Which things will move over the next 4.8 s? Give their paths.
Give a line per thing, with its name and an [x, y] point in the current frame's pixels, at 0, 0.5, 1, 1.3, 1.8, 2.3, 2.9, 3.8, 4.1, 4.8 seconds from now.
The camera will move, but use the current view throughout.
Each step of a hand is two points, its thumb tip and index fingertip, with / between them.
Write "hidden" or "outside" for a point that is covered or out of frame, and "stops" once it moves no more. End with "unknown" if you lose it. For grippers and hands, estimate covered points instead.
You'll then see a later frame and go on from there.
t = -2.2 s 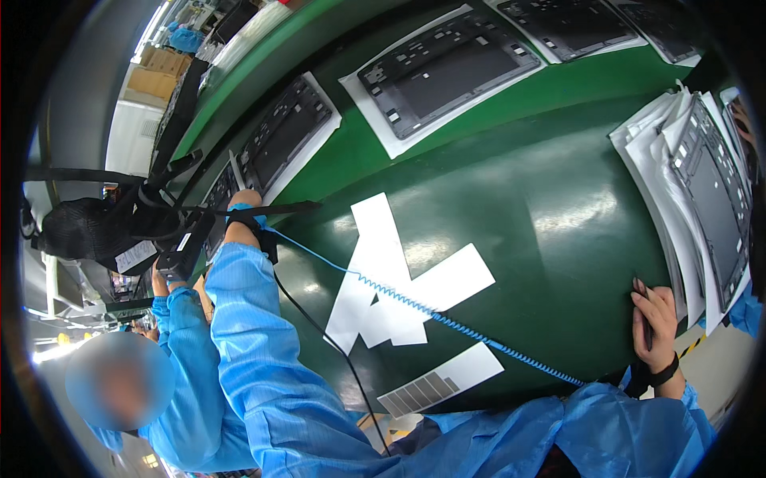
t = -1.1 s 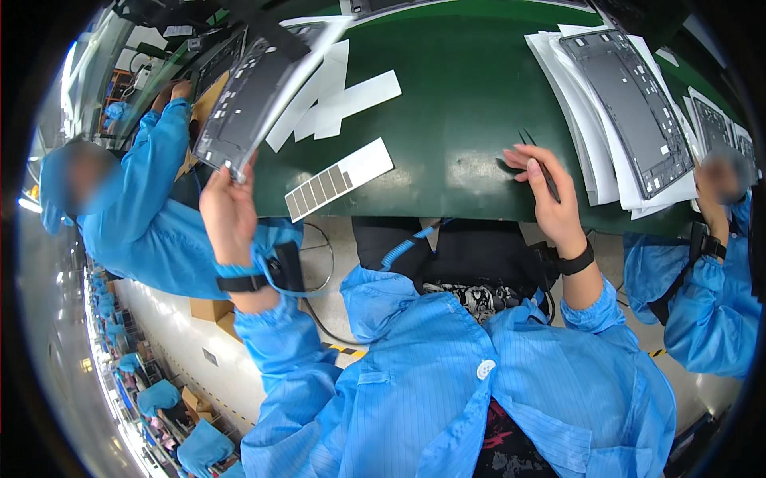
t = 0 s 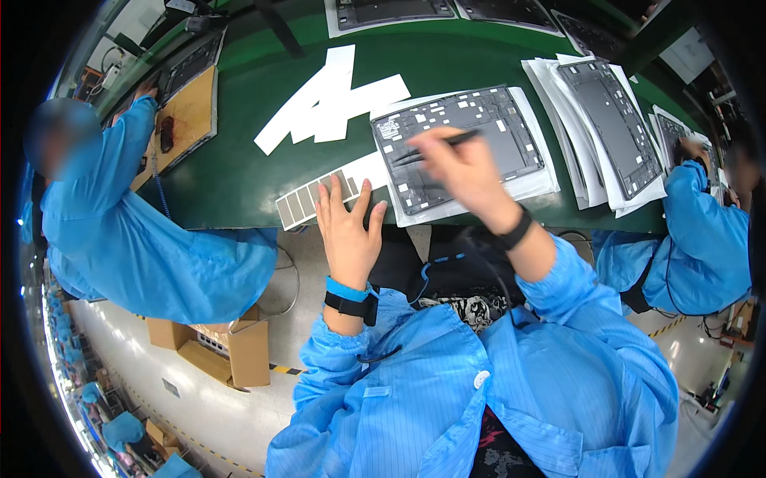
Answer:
black tweezers: [443, 143] [375, 158] [424, 129] [420, 134] [417, 135] [421, 137] [420, 138] [383, 165] [442, 170] [430, 172]
left hand: [380, 206]/[367, 182] [385, 207]/[370, 184] [392, 187]/[378, 170] [394, 182]/[381, 165] unknown
right hand: [424, 142]/[412, 150] [362, 165]/[364, 161] [411, 128]/[412, 127] [406, 134]/[409, 136] [406, 133]/[409, 138] [410, 131]/[411, 140] [409, 133]/[412, 138] [367, 169]/[369, 164] [427, 168]/[422, 162] [419, 178]/[417, 170]

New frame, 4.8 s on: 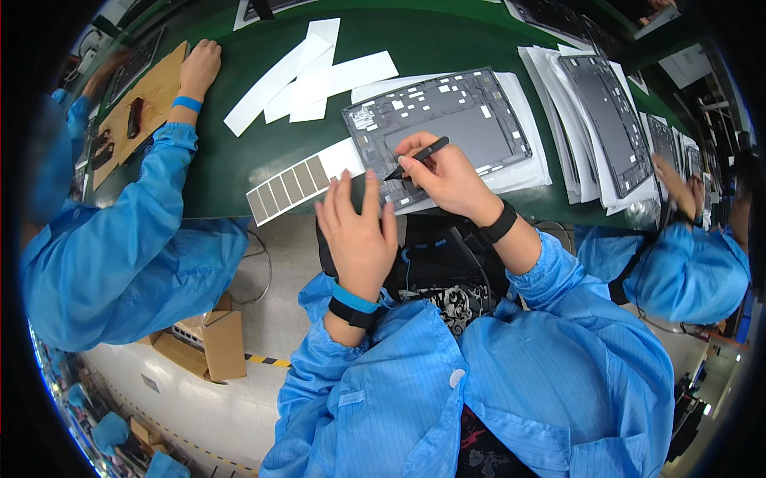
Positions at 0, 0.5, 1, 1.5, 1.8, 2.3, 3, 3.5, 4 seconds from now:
black tweezers: [416, 158] [381, 146] [367, 152] [378, 147] [350, 158] [456, 111] [535, 122] [532, 121] [540, 138]
left hand: [386, 206]/[368, 177] [367, 214]/[341, 183] [378, 218]/[349, 183] [376, 204]/[351, 174] [381, 202]/[350, 178] [384, 202]/[354, 171] [504, 181]/[497, 146] [509, 176]/[501, 140] [501, 163]/[478, 125]
right hand: [405, 164]/[402, 155] [367, 148]/[367, 150] [351, 155]/[351, 147] [365, 153]/[371, 153] [337, 162]/[345, 160] [442, 112]/[437, 100] [526, 120]/[529, 118] [523, 125]/[526, 123] [534, 130]/[526, 116]

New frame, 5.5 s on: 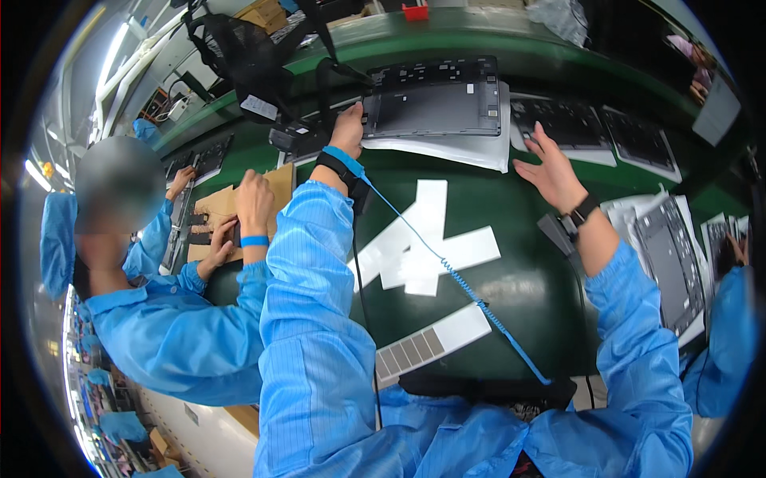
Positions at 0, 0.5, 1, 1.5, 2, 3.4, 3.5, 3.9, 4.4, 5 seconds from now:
dark tablet back shell on white sheet: [431, 100] [511, 125] stops
dark tablet back shell on white sheet: hidden [244, 132] [243, 143] [266, 153] [280, 158] [389, 101] [386, 104] [382, 111] [374, 82] [532, 137]
black tweezers: hidden [471, 209] [468, 219] [460, 223] [452, 224] [442, 216] [443, 215] [442, 215] [440, 214] hidden
left hand: [355, 100]/[368, 103] [289, 209]/[295, 212] [291, 215]/[294, 213] [284, 133]/[285, 138] [299, 120]/[296, 122] [381, 74]/[376, 79] [379, 77]/[376, 81] [385, 96]/[370, 93] [384, 54]/[375, 60] [540, 87]/[514, 98]
right hand: [538, 126]/[531, 135] [462, 235]/[457, 212] [463, 257]/[455, 227] [458, 254]/[449, 226] [451, 250]/[439, 228] [449, 246]/[441, 229] [450, 245]/[441, 228] [451, 240]/[441, 227] [449, 242]/[440, 229] [617, 168]/[589, 145]

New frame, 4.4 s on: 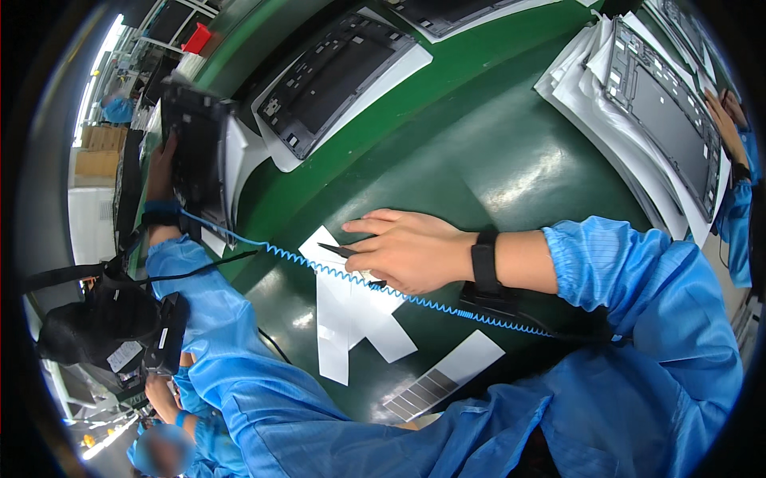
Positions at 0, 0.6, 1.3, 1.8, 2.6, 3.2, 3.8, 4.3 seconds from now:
dark tablet back shell on white sheet: [329, 84] [329, 84] [329, 84] [329, 84] [279, 121] [260, 132] [261, 1] outside
dark tablet back shell on white sheet: [197, 155] [363, 82] [555, 286] [533, 263] [525, 268] stops
black tweezers: [345, 252] hidden hidden [611, 202] [616, 254] [603, 261] [598, 261] hidden
left hand: [173, 134]/[178, 139] [301, 18]/[299, 58] outside [517, 352]/[471, 354] [244, 179]/[229, 198] [213, 191]/[218, 190] [180, 127]/[190, 119] outside
right hand: [378, 272]/[358, 267] [520, 28]/[450, 27] [636, 228]/[621, 202] [602, 216]/[596, 186] [597, 304]/[603, 252] [599, 297]/[598, 275] [597, 295]/[598, 276] unknown

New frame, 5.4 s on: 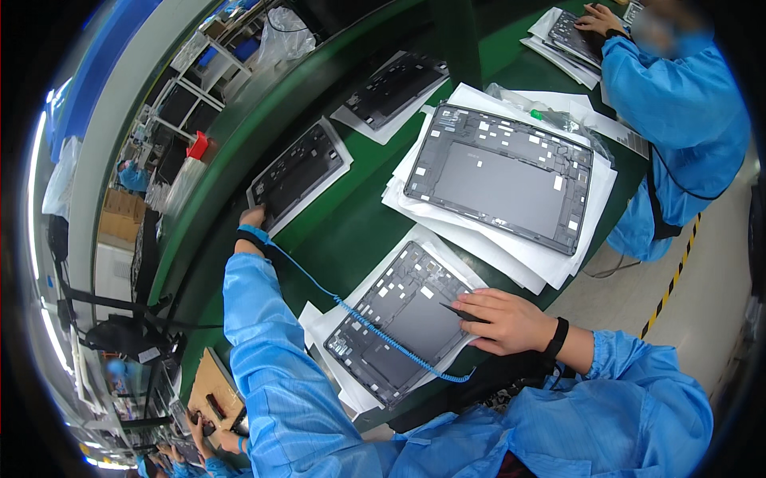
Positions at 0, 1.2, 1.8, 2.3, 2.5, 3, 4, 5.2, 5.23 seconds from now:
dark tablet back shell on white sheet: [297, 173] [336, 47] [358, 56] [361, 109] [362, 113] [352, 109] [465, 164] [503, 171] [503, 171]
left hand: [264, 201]/[260, 214] [279, 93]/[287, 93] [313, 91]/[314, 89] [321, 134]/[320, 139] [325, 130]/[323, 140] [320, 129]/[318, 128] [361, 167]/[372, 168] outside/[246, 463] outside/[268, 469]
right hand: [474, 341]/[468, 326] [470, 341]/[464, 327] [469, 343]/[464, 329] [468, 344]/[465, 330] [468, 344]/[467, 330] [468, 343]/[465, 328] [578, 143]/[569, 122] [590, 204]/[596, 189] [590, 202]/[597, 188]

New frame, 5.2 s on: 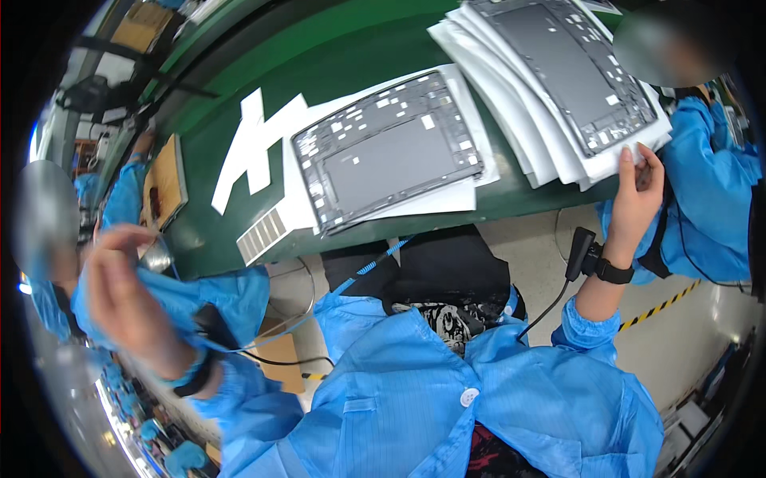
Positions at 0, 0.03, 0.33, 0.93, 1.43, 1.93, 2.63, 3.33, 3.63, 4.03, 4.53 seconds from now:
black tweezers: hidden hidden [639, 235] [293, 186] [321, 137] [344, 138] [298, 194] [352, 154] [357, 180] stops
left hand: [114, 238]/[135, 221] [138, 257]/[158, 246] [306, 240]/[287, 217] [320, 235]/[302, 213] [314, 233]/[300, 214] [327, 194]/[306, 172] [326, 237]/[299, 215] [320, 235]/[294, 214] [341, 228]/[322, 208] [340, 229]/[322, 210] [358, 218]/[327, 199]
right hand: [628, 150]/[637, 147] [628, 149]/[638, 147] [646, 211]/[618, 165] [281, 192]/[292, 191] [304, 138]/[307, 128] [327, 140]/[333, 137] [286, 201]/[298, 200] [331, 158]/[333, 152] [341, 182]/[344, 179] [340, 190]/[344, 189] [343, 176]/[349, 180]

